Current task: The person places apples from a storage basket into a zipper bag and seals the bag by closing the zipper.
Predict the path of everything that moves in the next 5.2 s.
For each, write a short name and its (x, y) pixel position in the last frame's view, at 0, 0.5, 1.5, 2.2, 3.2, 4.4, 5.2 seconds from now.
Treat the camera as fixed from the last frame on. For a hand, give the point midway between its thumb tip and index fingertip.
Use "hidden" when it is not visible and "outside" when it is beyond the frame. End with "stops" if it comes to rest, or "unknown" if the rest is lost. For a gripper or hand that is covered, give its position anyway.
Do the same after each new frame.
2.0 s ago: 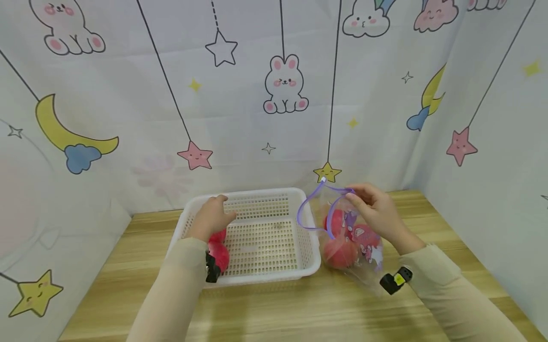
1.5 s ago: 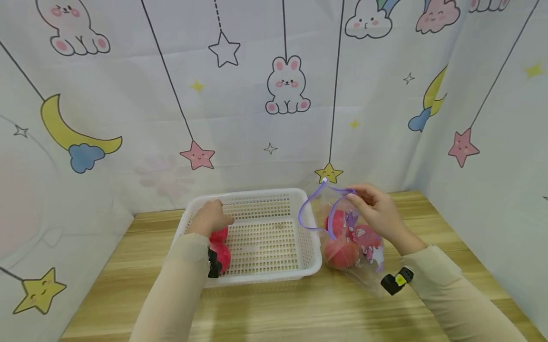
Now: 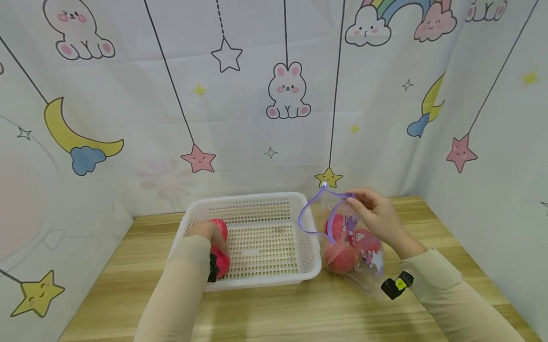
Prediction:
red apple: (219, 262) (219, 262) (224, 259) (230, 253) (236, 246) (247, 237) (255, 231)
left hand: (215, 246) (214, 246) (220, 243) (228, 241) (236, 238) (246, 233) (254, 226)

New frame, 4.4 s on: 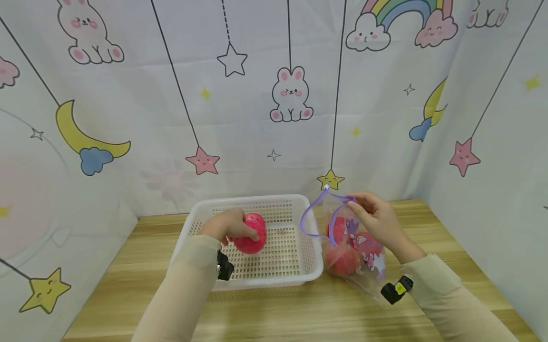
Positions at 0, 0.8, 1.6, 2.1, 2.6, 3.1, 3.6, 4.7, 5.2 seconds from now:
red apple: (249, 237) (257, 232) (269, 227) (277, 223) (282, 220) (291, 218) (302, 218) (335, 226) (335, 226)
left hand: (248, 234) (256, 227) (267, 221) (273, 218) (278, 216) (286, 213) (296, 215) (306, 219) (303, 219)

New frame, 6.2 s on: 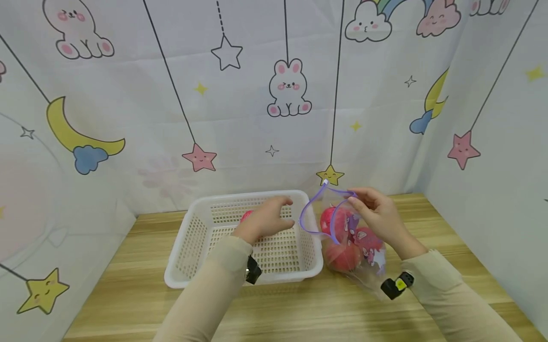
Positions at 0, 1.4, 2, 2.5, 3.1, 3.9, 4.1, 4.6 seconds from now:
red apple: (252, 223) (252, 223) (252, 223) (256, 226) (259, 227) (269, 218) (272, 217) (279, 212)
left hand: (288, 211) (265, 205) (260, 214) (253, 223) (253, 223) (263, 214) (265, 213) (270, 209)

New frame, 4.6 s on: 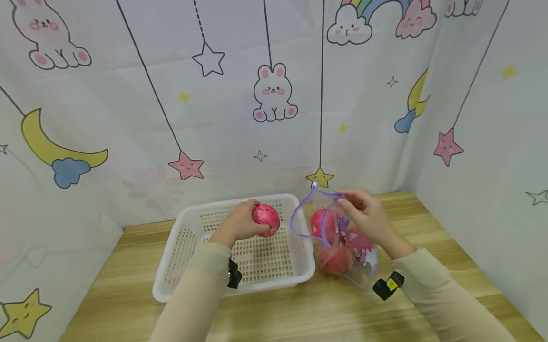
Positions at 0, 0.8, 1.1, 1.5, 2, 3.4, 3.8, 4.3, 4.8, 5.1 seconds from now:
red apple: (265, 220) (269, 218) (274, 216) (277, 214) (285, 214) (307, 224) (313, 228) (317, 228) (320, 230) (321, 228)
left hand: (261, 214) (265, 212) (269, 210) (274, 210) (281, 210) (303, 221) (309, 226) (313, 222) (325, 235) (325, 244)

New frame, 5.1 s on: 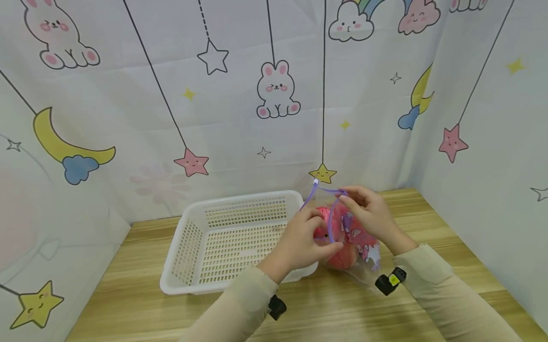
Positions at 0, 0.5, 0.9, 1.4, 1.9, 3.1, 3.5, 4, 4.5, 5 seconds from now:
red apple: (324, 223) (323, 221) (323, 221) (323, 221) (323, 221) (323, 221) (323, 221) (325, 224) (329, 228) (333, 232)
left hand: (327, 239) (327, 243) (330, 244) (333, 245) (331, 243) (331, 249) (332, 249) (330, 250) (329, 248) (324, 246)
right hand: (334, 194) (335, 193) (338, 191) (336, 189) (339, 183) (323, 180) (316, 180) (326, 188) (333, 183) (345, 177)

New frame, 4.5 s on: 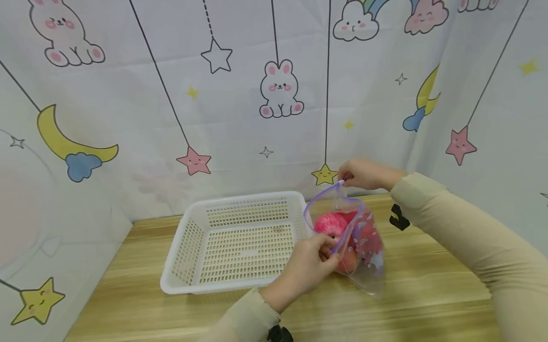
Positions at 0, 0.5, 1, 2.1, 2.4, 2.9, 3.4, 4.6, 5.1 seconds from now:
red apple: (330, 230) (335, 234) (339, 238) hidden hidden hidden hidden hidden hidden
clear printed bag with purple zipper: (349, 239) (352, 239) (356, 238) (353, 232) (346, 233) (337, 233) (337, 234) stops
left hand: (331, 250) (325, 248) (313, 239) (292, 201) (282, 197) (269, 194) (283, 191) (376, 196) (382, 196)
right hand: (336, 185) (348, 178) (365, 174) (403, 180) (401, 188) (394, 193) (392, 194) stops

